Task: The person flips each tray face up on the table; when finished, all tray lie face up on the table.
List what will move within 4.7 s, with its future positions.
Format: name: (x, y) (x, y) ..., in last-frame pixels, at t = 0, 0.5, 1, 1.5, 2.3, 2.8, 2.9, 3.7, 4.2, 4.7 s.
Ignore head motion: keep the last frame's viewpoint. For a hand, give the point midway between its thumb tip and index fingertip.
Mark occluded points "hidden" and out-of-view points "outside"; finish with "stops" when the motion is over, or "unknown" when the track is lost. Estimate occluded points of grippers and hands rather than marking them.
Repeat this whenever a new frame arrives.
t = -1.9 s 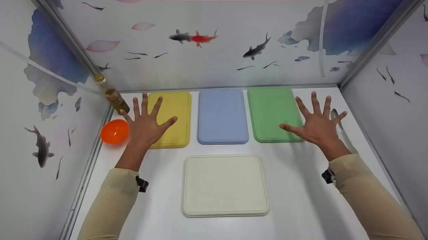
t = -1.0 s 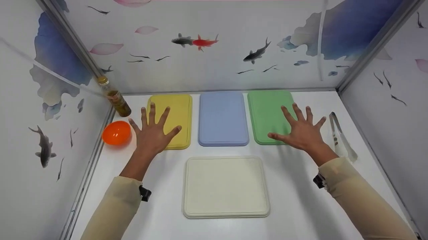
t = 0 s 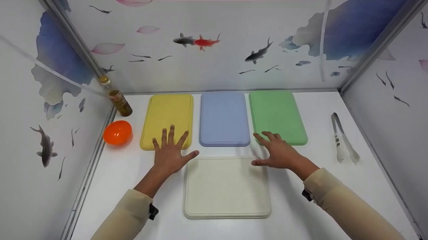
cream tray: (227, 187) (227, 187) (227, 187) (226, 185) (224, 181) (222, 176) (221, 175) (222, 170) (222, 166) (223, 165)
left hand: (197, 142) (204, 155) (206, 160) (206, 159) (202, 153) (200, 145) (200, 144) (202, 139) (196, 133) (196, 134)
right hand: (256, 149) (252, 159) (253, 164) (252, 162) (252, 162) (249, 159) (249, 158) (247, 155) stops

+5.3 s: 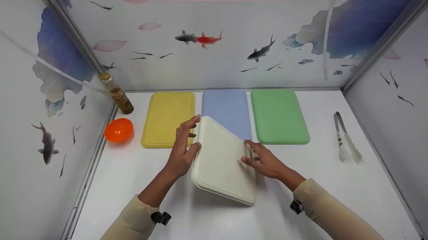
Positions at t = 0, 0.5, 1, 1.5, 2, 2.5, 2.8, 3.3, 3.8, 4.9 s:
cream tray: (224, 161) (227, 161) (228, 160) (227, 160) (229, 160) (232, 160) (235, 159) (236, 159) (244, 159) (252, 160)
left hand: (203, 132) (207, 131) (212, 130) (214, 129) (219, 129) (225, 129) (228, 129) (232, 130) (237, 132) (246, 155)
right hand: (246, 150) (245, 150) (243, 149) (239, 150) (235, 142) (232, 129) (231, 122) (233, 122) (239, 122) (260, 118)

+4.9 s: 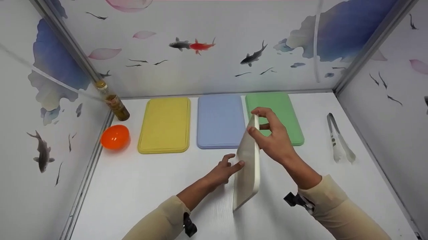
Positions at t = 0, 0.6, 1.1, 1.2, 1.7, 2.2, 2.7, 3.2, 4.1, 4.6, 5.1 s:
cream tray: (247, 162) (247, 163) (245, 161) (244, 162) (235, 163) (229, 166) (225, 172) (222, 179) stops
left hand: (242, 158) (232, 150) (228, 148) (227, 149) (218, 149) (212, 150) (209, 157) (209, 164) (208, 168) (208, 167) (201, 159)
right hand: (253, 121) (270, 120) (272, 121) (272, 122) (262, 128) (253, 145) (248, 154) (245, 162) (246, 169) (246, 167) (245, 161)

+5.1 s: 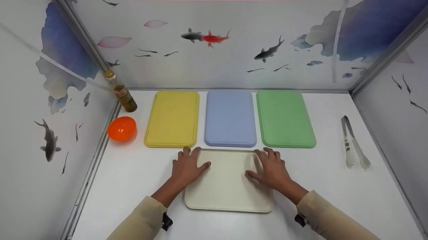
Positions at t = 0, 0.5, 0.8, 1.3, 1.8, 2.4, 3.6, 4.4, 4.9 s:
yellow tray: (173, 119) (173, 119) (173, 119) (173, 119) (173, 119) (173, 119) (167, 112) (169, 105) (173, 102)
left hand: (208, 156) (190, 139) (179, 130) (165, 128) (160, 128) (157, 128) (152, 121) (159, 114) (167, 112)
right hand: (253, 161) (240, 141) (227, 132) (206, 132) (195, 139) (191, 141) (189, 140) (186, 139) (185, 136)

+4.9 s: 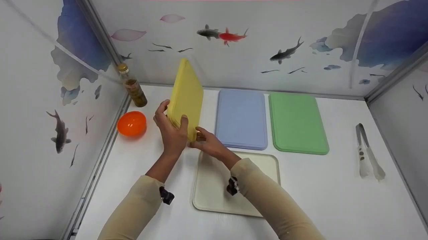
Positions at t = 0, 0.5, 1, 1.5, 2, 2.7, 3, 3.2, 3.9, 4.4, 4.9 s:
yellow tray: (186, 100) (190, 99) (199, 97) (203, 99) (205, 102) (202, 99) (200, 99) (195, 101) (187, 106) (187, 111) (184, 115)
left hand: (181, 110) (187, 110) (193, 107) (192, 115) (195, 114) (193, 113) (188, 113) (184, 114) (175, 117) (177, 123) (174, 128)
right hand: (195, 135) (197, 127) (200, 107) (204, 104) (210, 106) (212, 106) (211, 106) (210, 108) (204, 121) (202, 130) (198, 134)

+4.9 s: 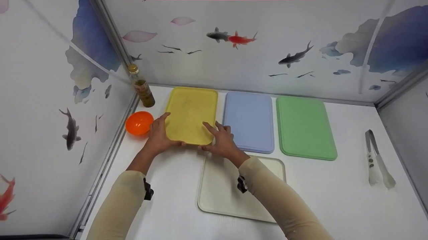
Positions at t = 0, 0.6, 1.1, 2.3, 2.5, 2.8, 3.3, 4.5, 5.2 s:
left hand: (181, 129) (181, 132) (183, 136) (199, 125) (210, 125) (222, 126) (229, 128) (236, 130) (235, 126)
right hand: (204, 135) (201, 137) (201, 138) (220, 130) (232, 128) (252, 130) (267, 134) stops

